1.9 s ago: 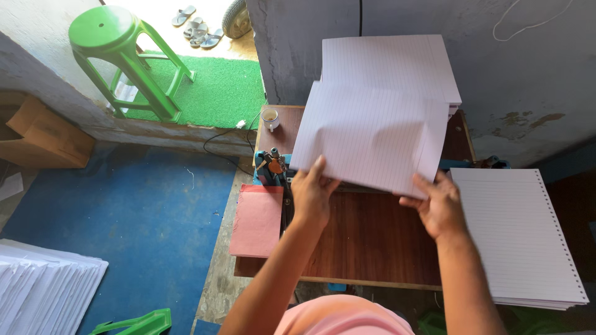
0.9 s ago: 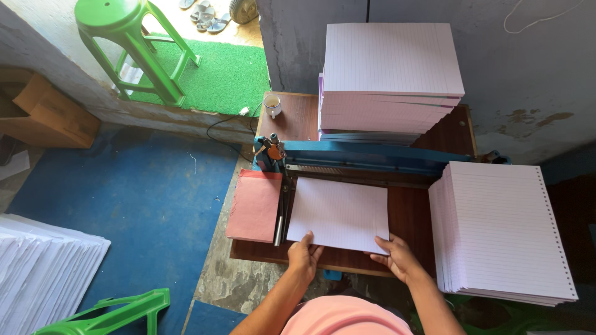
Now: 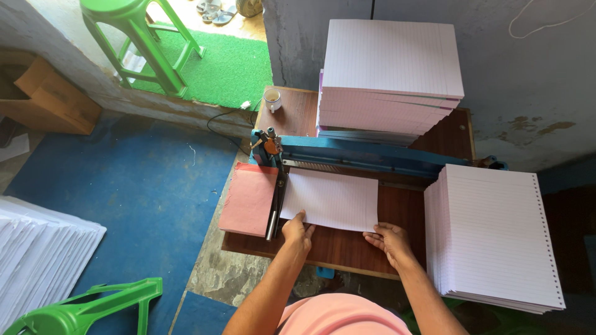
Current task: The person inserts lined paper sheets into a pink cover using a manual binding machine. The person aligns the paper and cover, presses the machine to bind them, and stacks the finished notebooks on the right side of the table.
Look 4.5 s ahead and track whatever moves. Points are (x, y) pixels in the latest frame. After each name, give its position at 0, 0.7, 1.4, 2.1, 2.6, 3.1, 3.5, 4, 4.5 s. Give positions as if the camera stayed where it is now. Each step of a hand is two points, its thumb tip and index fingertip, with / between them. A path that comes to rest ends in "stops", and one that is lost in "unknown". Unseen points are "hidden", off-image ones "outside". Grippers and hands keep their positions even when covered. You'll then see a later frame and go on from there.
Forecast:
left hand: (302, 207)/(304, 208) (305, 214)/(307, 215) (306, 220)/(305, 221) (307, 220)/(307, 221) (310, 217)/(308, 220) (310, 216)/(307, 220) (309, 216)/(306, 218) (307, 228)/(304, 223) (336, 238)/(347, 220)
right hand: (374, 223)/(370, 223) (366, 220)/(374, 212) (365, 232)/(377, 212) (366, 231)/(376, 212) (367, 231)/(377, 212) (366, 231)/(378, 212) (372, 216)/(377, 214) (368, 221)/(364, 221) (373, 229)/(369, 229)

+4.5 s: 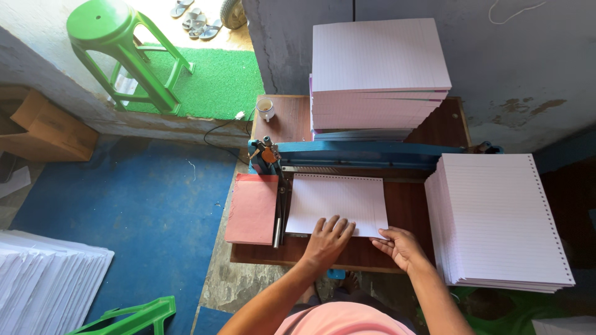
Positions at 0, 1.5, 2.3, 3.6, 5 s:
bunch of lined paper sheets: (337, 205) (389, 189) (505, 215) (499, 216) (496, 216)
left hand: (342, 238)/(351, 220) (353, 176)/(353, 172) (449, 201)/(445, 203) (447, 209)/(434, 204) (400, 176)/(381, 172)
right hand: (378, 226)/(374, 227) (427, 191)/(425, 187) (538, 218)/(549, 210) (530, 227)/(544, 221) (411, 95)/(412, 85)

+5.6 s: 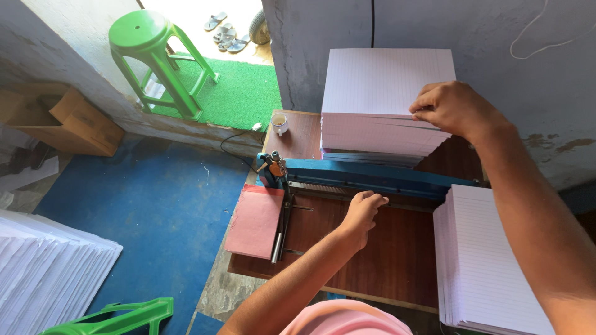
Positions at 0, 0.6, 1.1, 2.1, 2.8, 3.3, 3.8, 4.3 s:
bunch of lined paper sheets: (389, 82) (389, 82) (387, 85) (381, 121) (362, 183) (341, 232) (338, 225) (339, 221)
left hand: (385, 199)/(373, 193) (380, 196)/(378, 192) (373, 174)/(378, 176) (351, 147)/(356, 154) (309, 207)/(312, 204) (306, 249)/(310, 253) (306, 237)/(310, 239) (307, 230)/(311, 231)
right hand: (412, 116)/(412, 111) (416, 119)/(418, 111) (412, 112)/(415, 115) (431, 151)/(428, 150) (397, 224)/(391, 217) (376, 255)/(373, 256) (373, 243)/(370, 246) (381, 239)/(377, 243)

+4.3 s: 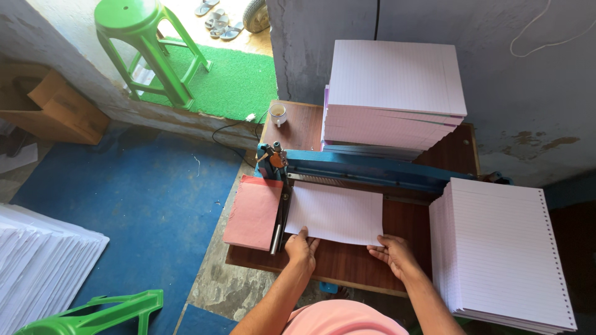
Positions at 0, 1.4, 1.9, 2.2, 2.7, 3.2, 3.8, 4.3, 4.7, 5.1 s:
left hand: (303, 222)/(307, 223) (310, 226)/(310, 229) (310, 226)/(311, 231) (312, 229)/(316, 228) (315, 245)/(312, 235) (314, 242)/(313, 232) (313, 240)/(313, 230) (313, 239)/(317, 237) (330, 257)/(333, 245) (330, 249)/(343, 232)
right hand: (377, 231)/(372, 235) (372, 222)/(383, 212) (367, 244)/(376, 210) (367, 243)/(378, 208) (369, 244)/(380, 209) (367, 243)/(379, 209) (366, 243)/(379, 208) (374, 231)/(379, 211) (376, 246)/(383, 228) (380, 247)/(387, 232)

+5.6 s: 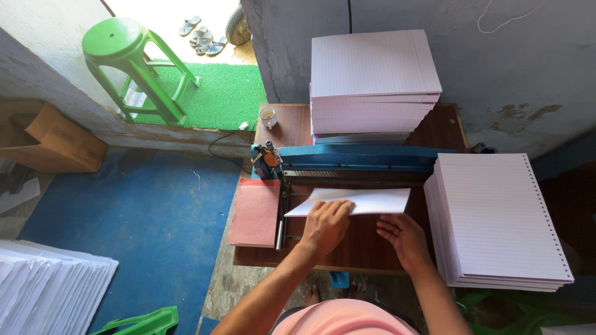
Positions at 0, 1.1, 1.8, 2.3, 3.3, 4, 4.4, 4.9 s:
bunch of lined paper sheets: (350, 201) (467, 203) (499, 215) (502, 215) (498, 215) (493, 211) stops
left hand: (345, 216)/(350, 204) (416, 195)/(409, 192) (443, 200)/(441, 203) (446, 209)/(440, 199) (469, 226)/(441, 202) (407, 193)/(391, 177) (384, 191)/(370, 176) (381, 195)/(367, 180)
right hand: (395, 211)/(385, 210) (500, 207)/(498, 202) (526, 220)/(536, 210) (529, 222)/(540, 212) (532, 202)/(515, 213) (420, 104)/(424, 91) (387, 101)/(388, 95) (390, 95)/(393, 95)

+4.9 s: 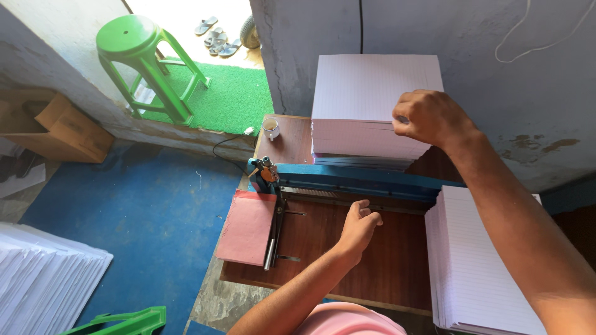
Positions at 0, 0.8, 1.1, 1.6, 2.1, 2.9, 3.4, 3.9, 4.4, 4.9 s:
bunch of lined paper sheets: (377, 87) (377, 87) (377, 84) (371, 104) (371, 111) (364, 138) (340, 210) (334, 240) (333, 226) (329, 224)
left hand: (379, 220)/(366, 202) (374, 219)/(363, 202) (367, 202)/(369, 193) (347, 127)/(357, 135) (346, 139)/(354, 148) (314, 153)/(318, 156) (297, 229)/(298, 223) (302, 250)/(306, 253) (302, 231)/(305, 232) (300, 228)/(302, 229)
right hand: (397, 118)/(400, 119) (399, 118)/(403, 118) (410, 106)/(412, 114) (389, 133)/(391, 136) (441, 139)/(445, 142) (413, 169)/(408, 170) (384, 244)/(374, 243) (372, 256)/(369, 259) (379, 245)/(375, 243) (376, 242)/(375, 237)

